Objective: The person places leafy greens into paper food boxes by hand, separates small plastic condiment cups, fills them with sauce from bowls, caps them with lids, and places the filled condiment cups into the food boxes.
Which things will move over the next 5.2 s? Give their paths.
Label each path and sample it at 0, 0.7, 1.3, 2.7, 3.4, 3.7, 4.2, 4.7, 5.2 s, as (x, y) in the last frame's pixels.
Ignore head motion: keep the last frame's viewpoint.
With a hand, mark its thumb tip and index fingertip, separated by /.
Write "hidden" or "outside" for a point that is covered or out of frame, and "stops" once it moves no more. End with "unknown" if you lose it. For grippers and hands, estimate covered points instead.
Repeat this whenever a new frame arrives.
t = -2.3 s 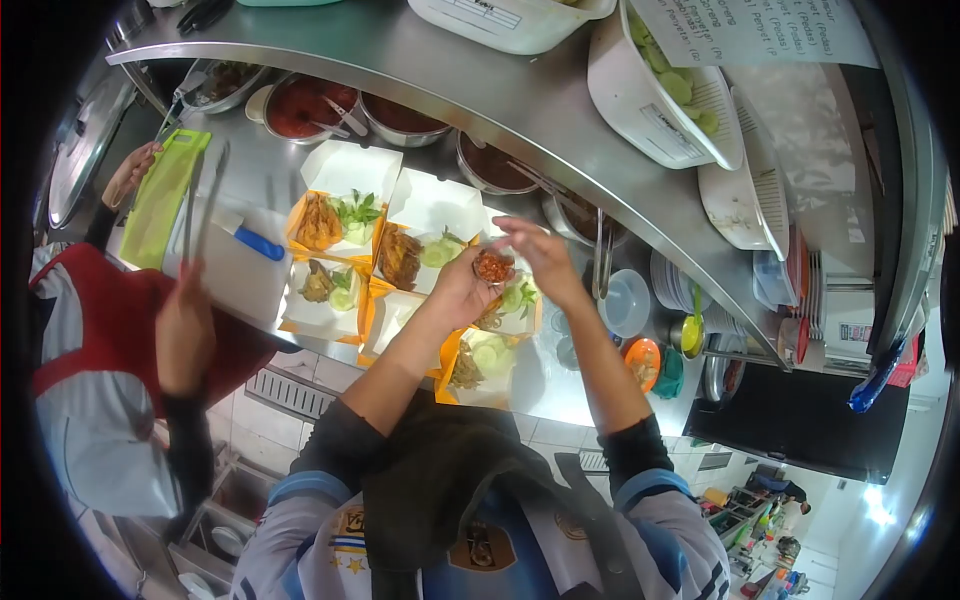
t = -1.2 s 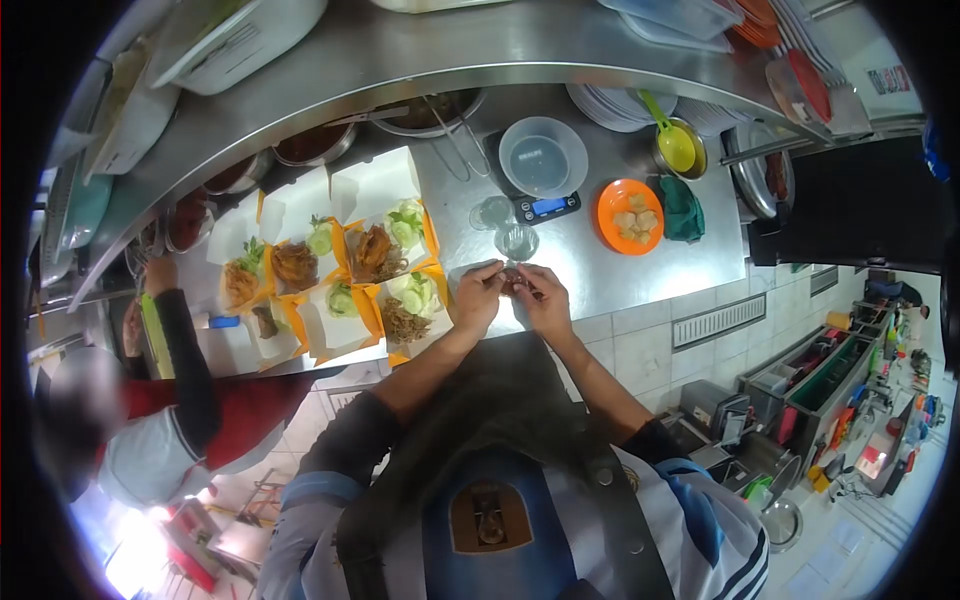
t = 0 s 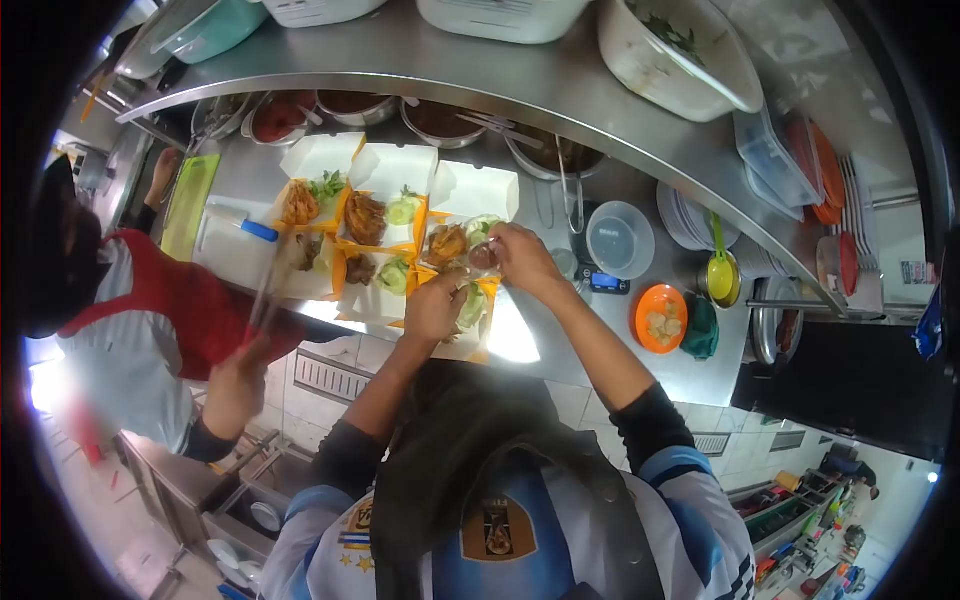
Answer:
small clear condiment cup: hidden hidden hidden (378, 246) (405, 226) (418, 177) (453, 124) (413, 153) (430, 131)
stack of clear condiment cups: hidden (545, 285) (555, 289) (583, 303) stops
metal sauce spoon: (487, 124) hidden hidden (477, 123) (460, 120) (474, 128) (484, 142) (474, 130) (491, 122)
left hand: (468, 288)/(464, 273) (457, 304)/(458, 296) (530, 304)/(528, 291) (357, 229)/(381, 231) (379, 210)/(410, 206) (394, 162)/(418, 158) (427, 118)/(437, 114) (391, 149)/(408, 144) (407, 128)/(424, 124)
right hand: (501, 246)/(498, 240) (547, 278)/(553, 258) (553, 293)/(578, 261) (485, 115)/(489, 102) (455, 97)/(459, 92) (475, 128)/(473, 133) (497, 160)/(494, 139) (471, 118)/(476, 113) (503, 140)/(499, 142)

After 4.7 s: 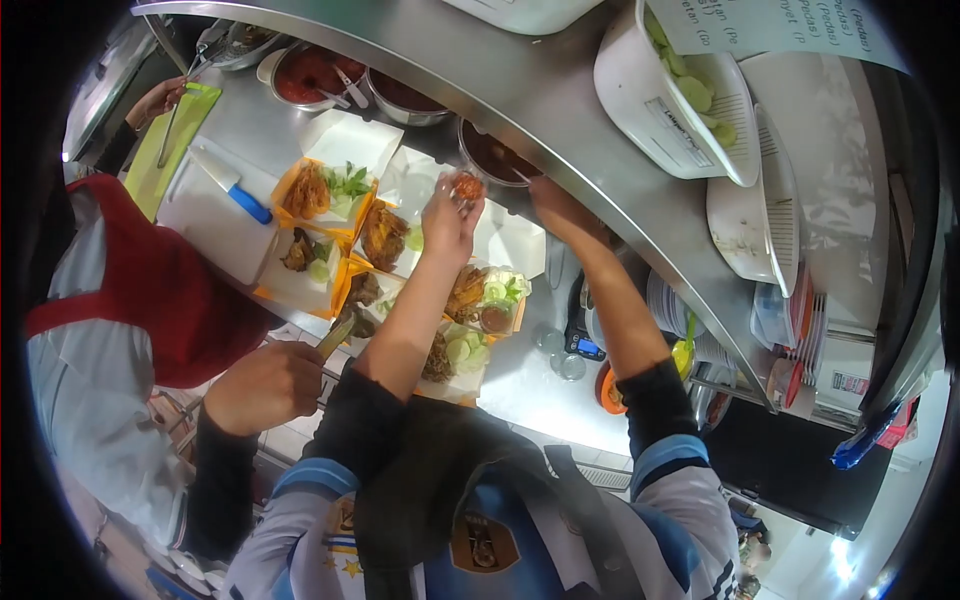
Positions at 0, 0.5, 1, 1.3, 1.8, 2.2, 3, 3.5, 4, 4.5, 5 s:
small clear condiment cup: (466, 187) (495, 172) (500, 171) (510, 262) (542, 374) (533, 390) (509, 386) (463, 384) stops
stack of clear condiment cups: (569, 364) (569, 364) (569, 364) (569, 364) (569, 364) (569, 364) (569, 364) (569, 364) (569, 364) (555, 372) (556, 392)
metal sauce spoon: (521, 174) (546, 177) (558, 189) (525, 184) (534, 192) (534, 192) (534, 192) (534, 192) (534, 192) (534, 192) hidden
clear plastic cup lid: hidden hidden hidden hidden (554, 372) (535, 387) (509, 383) (463, 382) stops
left hand: (446, 176)/(461, 173) (472, 160)/(487, 159) (474, 155)/(487, 153) (506, 230)/(519, 241) (551, 355)/(552, 368) (534, 394)/(528, 382) (510, 403)/(505, 390) (461, 393)/(458, 382) (513, 396)/(506, 385) (545, 400)/(542, 372) (558, 417)/(566, 386)
right hand: (539, 175)/(542, 168) (568, 216)/(561, 213) (567, 221)/(566, 209) (548, 205)/(541, 198) (548, 384)/(564, 361) (539, 401)/(554, 384) (517, 387)/(521, 382) (478, 386)/(483, 382) (559, 380)/(570, 350) (550, 382)/(565, 362) (566, 406)/(569, 384)

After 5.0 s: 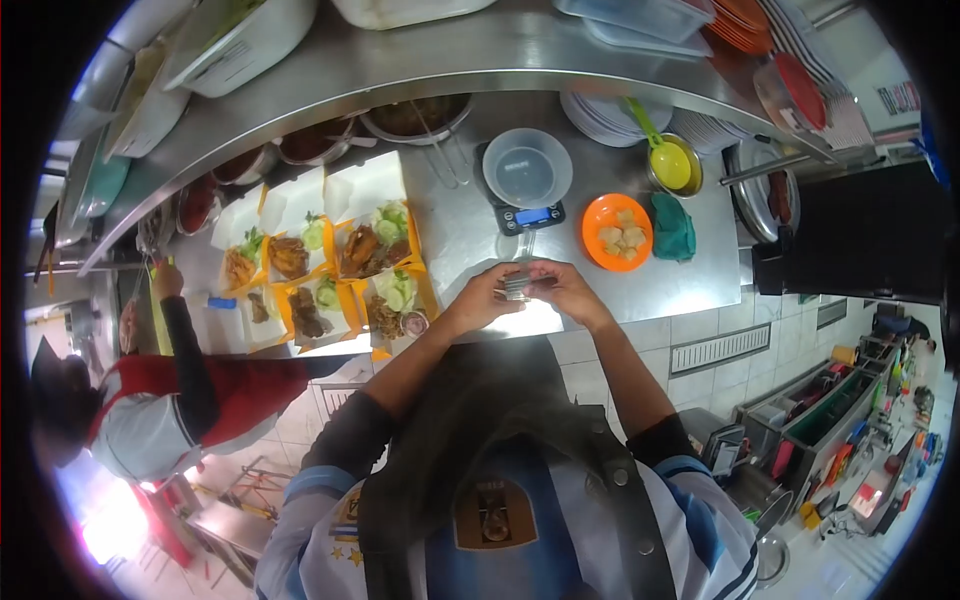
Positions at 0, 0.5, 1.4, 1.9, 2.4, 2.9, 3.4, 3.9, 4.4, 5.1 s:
small clear condiment cup: hidden (513, 276) (294, 269) (302, 190) (306, 177) (294, 210) (298, 194) (301, 192) (293, 203) (295, 205)
stack of clear condiment cups: (518, 283) (553, 260) (517, 271) stops
metal sauce spoon: hidden hidden (308, 146) (311, 146) (294, 183) (304, 147) (296, 167) (275, 203) (299, 154) (275, 188)
left hand: (524, 310)/(520, 272) (527, 290)/(509, 252) (274, 267)/(293, 252) (283, 193)/(298, 181) (288, 185)/(298, 164) (276, 219)/(285, 196) (282, 200)/(292, 181) (287, 196)/(293, 182) (281, 207)/(286, 191) (281, 213)/(286, 197)
right hand: (524, 293)/(522, 268) (550, 266)/(560, 245) (323, 143)/(326, 136) (342, 156)/(348, 148) (345, 187)/(331, 177) (325, 133)/(325, 128) (338, 172)/(341, 163) (327, 201)/(318, 195) (342, 147)/(347, 137) (333, 191)/(330, 182)

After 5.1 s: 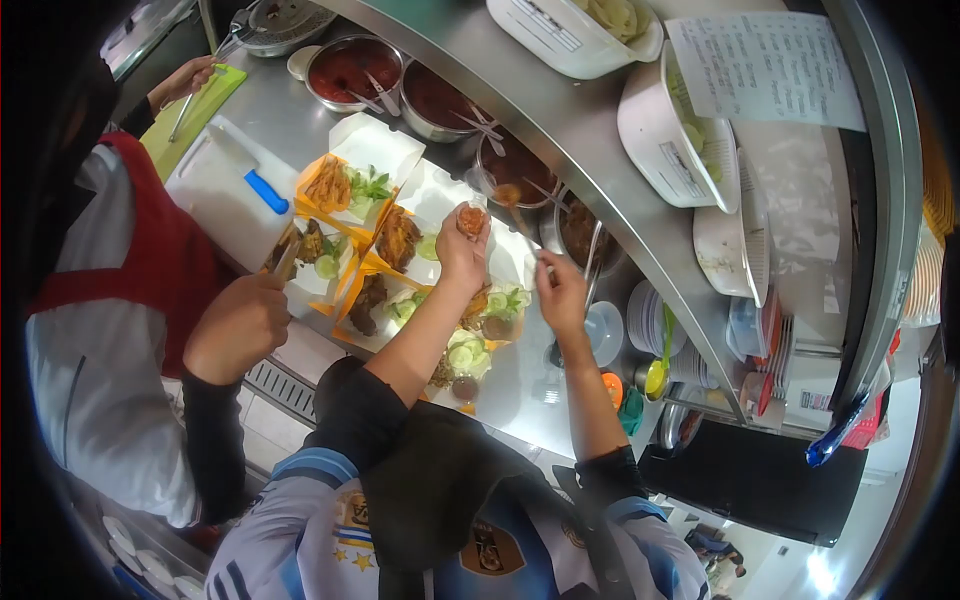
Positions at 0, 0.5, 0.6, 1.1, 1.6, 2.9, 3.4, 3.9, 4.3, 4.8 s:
small clear condiment cup: (471, 220) (476, 221) (471, 223) (496, 325) (502, 229) (504, 358) (532, 403) (491, 372) (473, 334) (475, 278)
metal sauce spoon: (522, 222) (507, 240) (541, 222) (517, 201) (572, 227) (603, 245) (603, 245) (603, 245) (554, 207) (556, 204)
left hand: (453, 211)/(466, 203) (459, 211)/(472, 203) (455, 212)/(467, 204) (471, 304)/(488, 302) (485, 220)/(494, 212) (484, 342)/(500, 333) (535, 380)/(539, 385) (483, 352)/(494, 351) (455, 318)/(472, 317) (455, 263)/(472, 261)
right hand: (538, 265)/(538, 254) (533, 277)/(532, 264) (544, 266)/(545, 254) (532, 211)/(529, 208) (574, 254)/(570, 243) (534, 357)/(521, 339) (540, 415)/(539, 401) (566, 289)/(571, 267) (558, 191)/(561, 171) (561, 186)/(562, 180)

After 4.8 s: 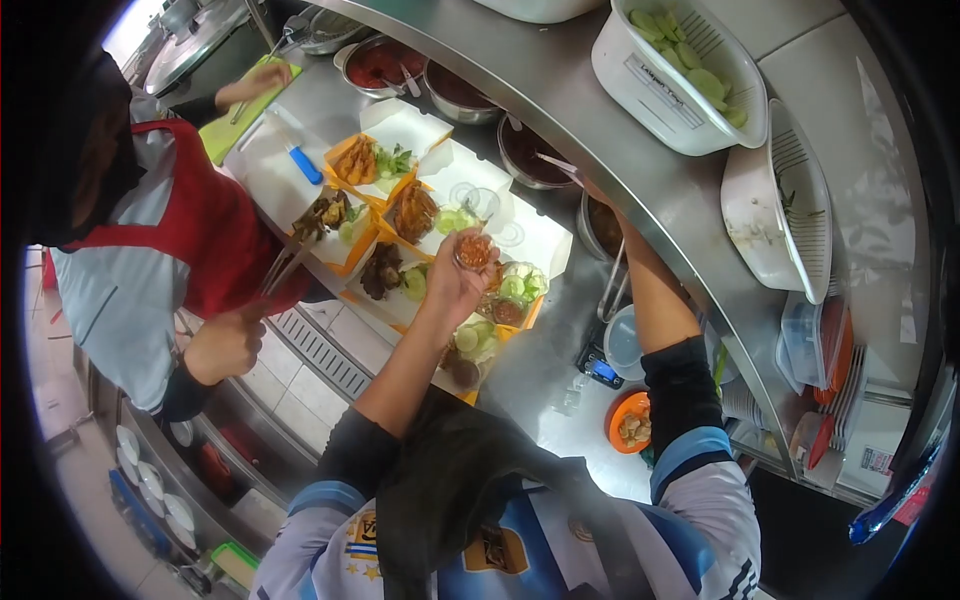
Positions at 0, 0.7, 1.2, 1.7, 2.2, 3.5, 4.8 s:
small clear condiment cup: (475, 250) (498, 192) (494, 195) (528, 304) (549, 405) (534, 393) hidden
metal sauce spoon: (567, 174) (532, 212) (532, 211) (581, 188) stops
clear plastic cup lid: hidden hidden hidden hidden (553, 400) (534, 390) hidden
left hand: (455, 232)/(473, 232) (478, 176)/(488, 170) (474, 182)/(484, 177) (517, 278)/(533, 284) (553, 391)/(548, 393) (522, 411)/(515, 401) (443, 349)/(440, 335)
right hand: (584, 162)/(587, 156) (570, 244)/(567, 233) (569, 237)/(566, 225) (542, 254)/(537, 237) (553, 402)/(560, 402) (538, 389)/(542, 381) (560, 399)/(573, 389)

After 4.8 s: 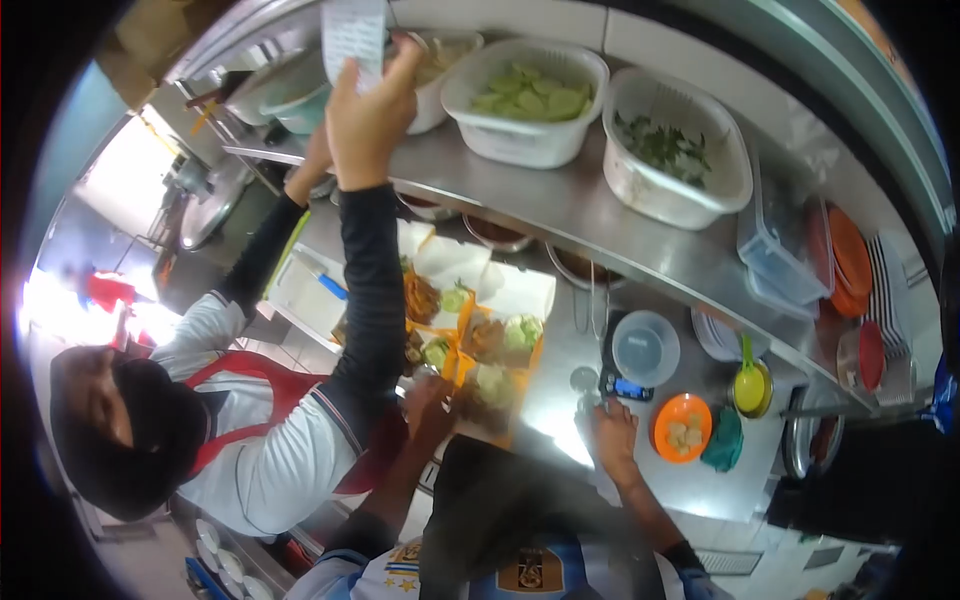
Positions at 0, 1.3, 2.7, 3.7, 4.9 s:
small clear condiment cup: hidden (557, 408) (466, 416) (463, 413) (488, 234)
metal sauce spoon: (536, 235) (536, 235) (536, 235) (516, 236) (520, 237)
left hand: (464, 400)/(459, 389) (549, 389)/(556, 375) (451, 400)/(462, 390) (452, 396)/(467, 399) (473, 232)/(484, 225)
right hand: (585, 422)/(596, 410) (556, 423)/(562, 384) (472, 418)/(463, 395) (536, 228)/(531, 226) (539, 260)/(538, 251)

